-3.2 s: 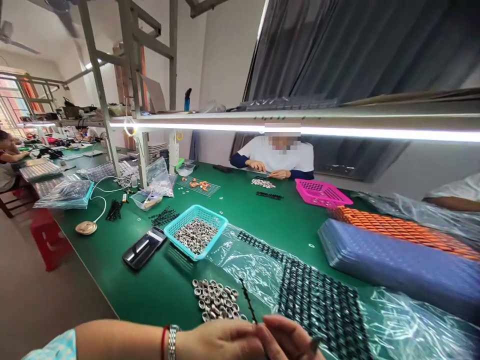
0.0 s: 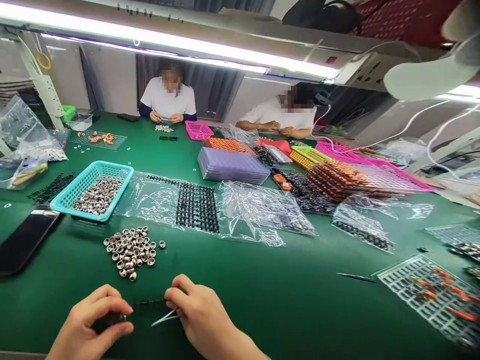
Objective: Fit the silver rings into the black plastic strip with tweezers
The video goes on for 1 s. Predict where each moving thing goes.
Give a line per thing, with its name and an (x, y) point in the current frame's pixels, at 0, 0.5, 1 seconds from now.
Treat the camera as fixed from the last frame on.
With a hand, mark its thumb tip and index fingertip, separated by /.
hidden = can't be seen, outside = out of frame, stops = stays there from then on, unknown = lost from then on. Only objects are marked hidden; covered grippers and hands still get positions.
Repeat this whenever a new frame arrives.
metal tweezers: (169, 316) (192, 314) (218, 312)
black plastic strip: (150, 302) (171, 308) (171, 308)
silver ring: (122, 318) (135, 323) (149, 327)
left hand: (129, 318)/(130, 317) (147, 344)/(143, 336) (153, 335)/(156, 326)

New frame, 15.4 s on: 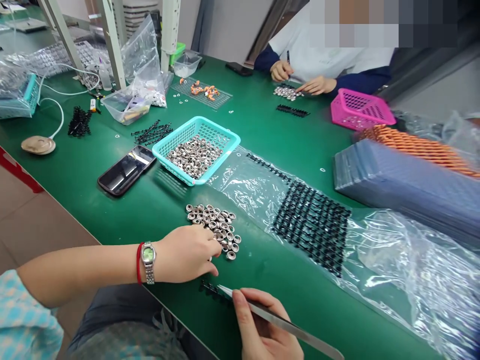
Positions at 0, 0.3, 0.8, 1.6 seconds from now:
left hand: (216, 273)/(209, 263) (206, 262)/(204, 267) (206, 295)/(214, 298) (201, 289)/(209, 293)

